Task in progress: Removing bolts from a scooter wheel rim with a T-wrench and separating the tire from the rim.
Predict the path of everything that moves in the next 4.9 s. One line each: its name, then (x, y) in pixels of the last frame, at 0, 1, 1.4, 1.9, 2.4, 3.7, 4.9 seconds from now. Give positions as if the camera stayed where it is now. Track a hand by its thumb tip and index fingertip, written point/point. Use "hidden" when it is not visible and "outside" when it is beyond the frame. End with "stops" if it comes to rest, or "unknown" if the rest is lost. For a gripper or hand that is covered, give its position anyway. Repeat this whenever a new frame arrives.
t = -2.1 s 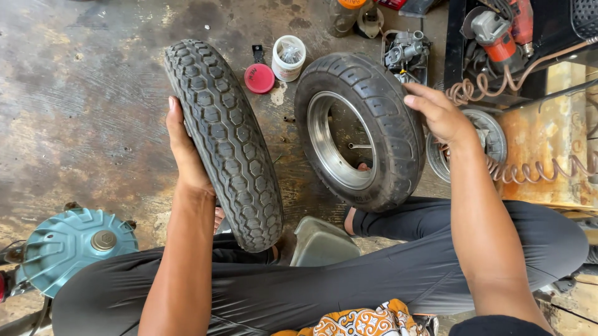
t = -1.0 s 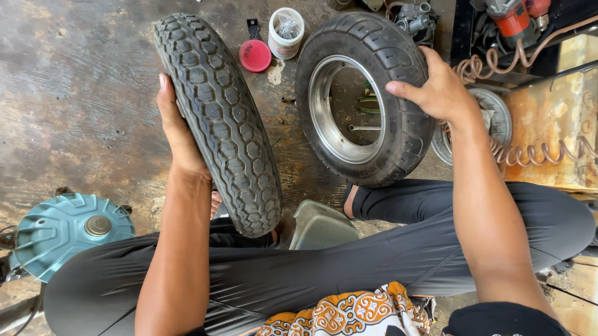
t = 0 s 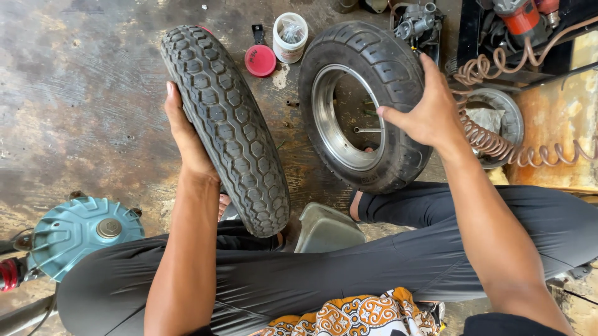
hexagon-tread tire on white rim: (225, 131) (163, 131) (121, 96) (135, 117) (122, 131) (108, 120) (108, 120)
wide black tire on silver rim: (363, 108) (358, 141) (360, 142) (319, 122) (299, 110) (307, 82) (308, 90)
left hand: (167, 90)/(210, 70) (32, 84)/(103, 60) (75, 26)/(110, 37) (172, 61)/(162, 96) (181, 92)/(161, 118) (166, 63)/(193, 85) (173, 81)/(202, 81)
right hand: (381, 113)/(426, 55) (361, 154)/(366, 89) (364, 148)/(373, 84) (331, 125)/(340, 62) (299, 110)/(304, 54) (421, 31)/(399, 36) (411, 54)/(383, 53)

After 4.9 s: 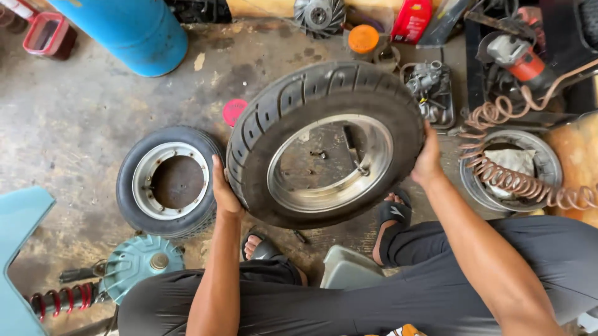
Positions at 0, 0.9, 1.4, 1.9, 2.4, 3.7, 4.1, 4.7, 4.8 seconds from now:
wide black tire on silver rim: (327, 149) (330, 167) (327, 169) (324, 158) (318, 155) (316, 151) stops
left hand: (213, 149)/(239, 144) (238, 163)/(241, 153) (238, 162)/(242, 145) (223, 151)/(224, 133) (226, 160)/(223, 139) (221, 164)/(217, 137) stops
right hand: (430, 115)/(404, 113) (416, 130)/(404, 130) (414, 134)/(403, 124) (423, 116)/(413, 98) (412, 118)/(398, 117) (413, 120)/(401, 106) (413, 121)/(399, 107) (410, 119)/(396, 107) (409, 117)/(394, 107)

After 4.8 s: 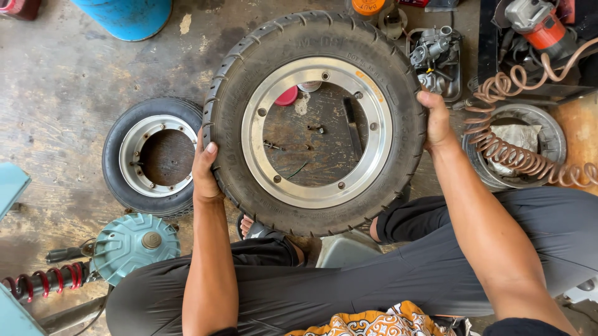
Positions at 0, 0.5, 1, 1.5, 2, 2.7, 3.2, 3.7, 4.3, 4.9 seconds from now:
wide black tire on silver rim: (316, 127) (311, 127) (319, 162) (308, 143) (305, 77) (260, 87) (200, 114) (212, 184) (193, 271) (165, 278)
left hand: (214, 144)/(210, 114) (208, 146)/(202, 117) (231, 148)/(233, 153) (225, 134)/(228, 139) (217, 127)/(193, 88) (151, 114)/(148, 109) (77, 139)/(72, 146) (154, 243)/(141, 251) (177, 300)/(107, 309) (165, 293)/(105, 313)
right hand: (422, 90)/(405, 78) (418, 88)/(401, 74) (385, 109)/(382, 110) (383, 93)/(371, 103) (421, 62)/(396, 57) (369, 23)/(351, 30) (291, 55)/(279, 66) (250, 107)/(253, 111) (218, 207)/(234, 212) (214, 194)/(178, 181)

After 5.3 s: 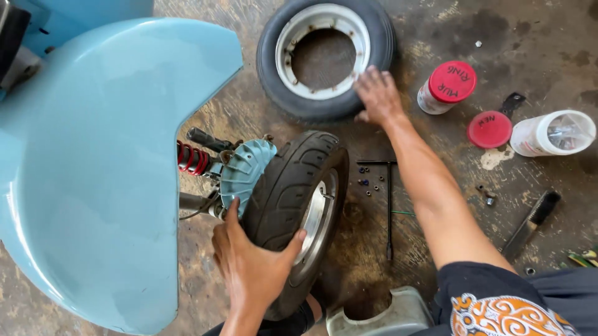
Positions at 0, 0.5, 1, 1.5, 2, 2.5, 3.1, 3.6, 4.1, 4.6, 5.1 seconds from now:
hexagon-tread tire on white rim: (325, 54) (325, 97) stops
wide black tire on silver rim: (297, 222) (298, 212) (271, 213) (270, 211) (258, 208) (259, 207) (255, 208) (253, 208) (255, 208) (232, 243) (228, 235)
left hand: (301, 234)/(233, 202) (295, 234)/(247, 185) (247, 229)/(194, 195) (231, 233)/(182, 207) (205, 251)/(186, 241) (214, 239)/(198, 230) (215, 241)/(197, 234) (216, 244)/(191, 254) (201, 233)/(181, 230) (170, 270)/(161, 248) (193, 288)/(173, 266)
right hand: (362, 114)/(354, 78) (338, 179)/(348, 175) (315, 177)/(331, 172) (314, 175)/(330, 168) (301, 171)/(320, 160) (301, 171)/(320, 162) (296, 174)/(315, 164) (294, 173)/(312, 162) (305, 166)/(318, 156) (312, 227)/(326, 214) (308, 220)/(314, 208)

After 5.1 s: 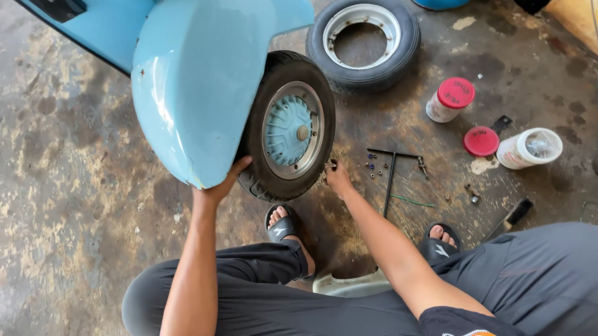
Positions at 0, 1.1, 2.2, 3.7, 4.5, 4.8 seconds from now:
left hand: (252, 153)/(230, 145) (249, 126)/(231, 124) (256, 146)/(242, 138) (259, 149)/(230, 147) (263, 148)/(227, 151) (254, 146)/(220, 147)
right hand: (327, 166)/(332, 161) (332, 166)/(337, 163) (320, 164)/(335, 158) (316, 152)/(332, 153) (329, 146)/(340, 144) (330, 147)/(340, 139)

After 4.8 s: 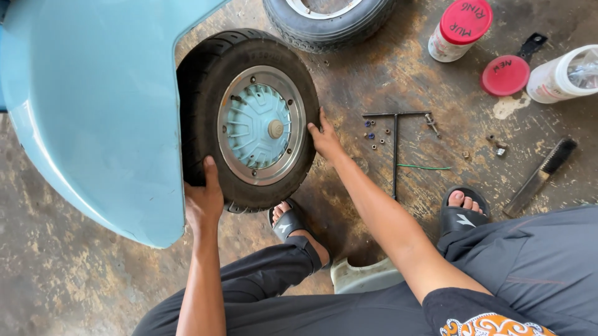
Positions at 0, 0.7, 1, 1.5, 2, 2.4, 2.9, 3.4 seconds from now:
small silver nut: (501, 151) (501, 151) (501, 151) (501, 151) (497, 155) (475, 158) (448, 154) (350, 159)
left hand: (209, 163)/(177, 170) (220, 153)/(182, 161) (260, 154)/(227, 133) (313, 156)/(309, 139) (393, 193)/(391, 185) (394, 192)/(393, 186) (368, 194)/(368, 184) (283, 181)/(286, 167)
right hand: (308, 126)/(318, 111) (323, 148)/(324, 142) (337, 156)/(336, 148) (412, 145)/(405, 149) (490, 151)/(503, 144) (463, 160)/(474, 155) (448, 146)/(456, 143) (348, 152)/(348, 144)

